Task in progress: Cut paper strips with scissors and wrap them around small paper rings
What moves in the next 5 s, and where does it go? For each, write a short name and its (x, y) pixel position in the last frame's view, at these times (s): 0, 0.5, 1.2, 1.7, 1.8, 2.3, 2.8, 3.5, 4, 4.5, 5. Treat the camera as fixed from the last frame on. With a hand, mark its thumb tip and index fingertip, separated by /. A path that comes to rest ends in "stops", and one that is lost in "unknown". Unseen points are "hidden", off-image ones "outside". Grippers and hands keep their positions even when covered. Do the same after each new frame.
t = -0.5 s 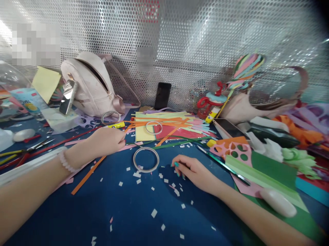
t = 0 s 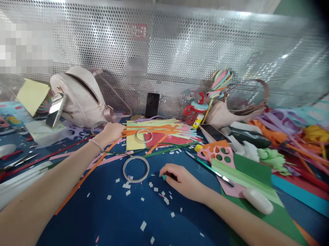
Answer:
orange paper strip: (157, 143) (157, 143) (157, 143) (157, 143) (157, 143) (157, 143) (161, 141) (163, 147) stops
dark green paper strip: (166, 150) (166, 150) (164, 149) (163, 131) (157, 123) (165, 134) (165, 134) (172, 147) (171, 146) (170, 145) (169, 148)
right hand: (168, 175)/(161, 177) (167, 175)/(161, 177) (167, 175)/(161, 178) (168, 175)/(161, 178) (167, 175)/(161, 177) (167, 175)/(161, 178) (167, 169)/(162, 157) stops

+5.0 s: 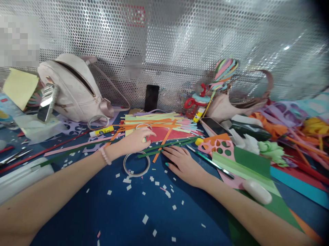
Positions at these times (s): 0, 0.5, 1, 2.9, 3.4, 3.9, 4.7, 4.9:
red and yellow scissors: (6, 161) (6, 161) (6, 161) (6, 161) (43, 159) (77, 156) (156, 172) (154, 172)
orange paper strip: (162, 144) (165, 144) (165, 143) (172, 185) (172, 184) (166, 211) (164, 214) (164, 214)
dark green paper strip: (170, 143) (171, 143) (171, 143) (168, 156) stops
left hand: (150, 142)/(156, 138) (154, 156)/(156, 157) (153, 155)/(155, 156) unknown
right hand: (169, 163)/(161, 153) (167, 169)/(157, 160) (166, 170)/(158, 159) (157, 216)/(141, 202) (158, 216)/(143, 214) (165, 191)/(156, 190) (178, 161)/(175, 164) (183, 156)/(180, 160)

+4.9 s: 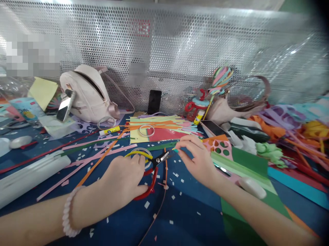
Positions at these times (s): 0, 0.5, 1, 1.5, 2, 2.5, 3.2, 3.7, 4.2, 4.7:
red and yellow scissors: (155, 162) (159, 156) (164, 162) (175, 145) (182, 147) (182, 149) (186, 146) (167, 162) stops
thin white tape roll: (141, 156) (141, 156) (141, 156) (141, 159) (148, 150) (153, 158) (149, 160) (146, 156) stops
left hand: (146, 182)/(138, 171) (153, 179)/(147, 172) (153, 182)/(160, 170) (143, 164)/(145, 161) (147, 159)/(146, 161) (153, 172)/(152, 172) (152, 164)/(157, 162) (146, 152)/(147, 153) (149, 157)/(150, 159) (148, 156)/(149, 159)
right hand: (179, 147)/(176, 150) (186, 145)/(178, 143) (158, 177)/(154, 162) (171, 153)/(169, 149) (168, 157)/(171, 152) (166, 160)/(173, 157) (169, 155)/(178, 155) (160, 176)/(164, 168) (159, 176)/(163, 172) (160, 177)/(164, 173)

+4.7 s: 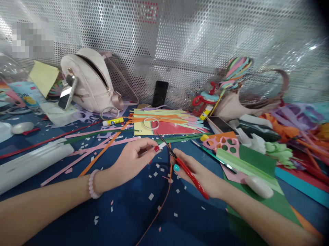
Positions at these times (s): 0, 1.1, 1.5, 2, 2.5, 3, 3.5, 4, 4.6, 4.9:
red and yellow scissors: (175, 156) (176, 156) (172, 153) (164, 164) (163, 164) (161, 177) stops
thin white tape roll: (151, 150) (150, 150) (136, 129) (148, 154) (134, 139) (136, 148) stops
left hand: (157, 149)/(158, 152) (157, 150)/(157, 154) (146, 130)/(145, 125) (154, 158)/(158, 154) (143, 146)/(147, 139) (135, 163)/(143, 156) (139, 161)/(146, 158) (138, 162)/(143, 157) (137, 156)/(144, 152) (142, 157)/(144, 155)
right hand: (171, 172)/(174, 168) (171, 163)/(173, 166) (174, 161)/(176, 155) (171, 170)/(174, 164) (172, 170)/(173, 164) (172, 179)/(174, 174) stops

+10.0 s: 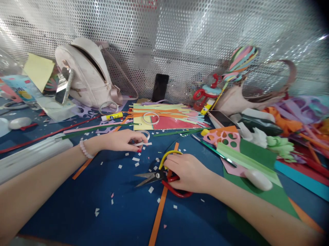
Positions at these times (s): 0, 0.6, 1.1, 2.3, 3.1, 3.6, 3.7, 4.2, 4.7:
red and yellow scissors: (158, 176) (158, 176) (158, 176) (158, 177) (164, 194) (166, 193) (169, 190) (183, 146) (180, 156)
thin white tape roll: (139, 139) (140, 140) (141, 139) (141, 137) (158, 157) (157, 154) (156, 152) (148, 139) (145, 133)
left hand: (141, 150)/(145, 147) (141, 152)/(146, 151) (141, 151)/(149, 150) (142, 146)/(149, 146) (163, 169)/(170, 155) (160, 164)/(168, 151) (159, 161)/(167, 149) (152, 144)/(158, 138) (149, 138)/(155, 132)
right hand: (169, 176)/(172, 174) (170, 177)/(172, 174) (169, 177)/(172, 174) (168, 177)/(171, 175) (171, 174)/(168, 177) (175, 172)/(172, 177) (178, 170)/(176, 177) (184, 151)/(188, 153) (188, 158)/(191, 159)

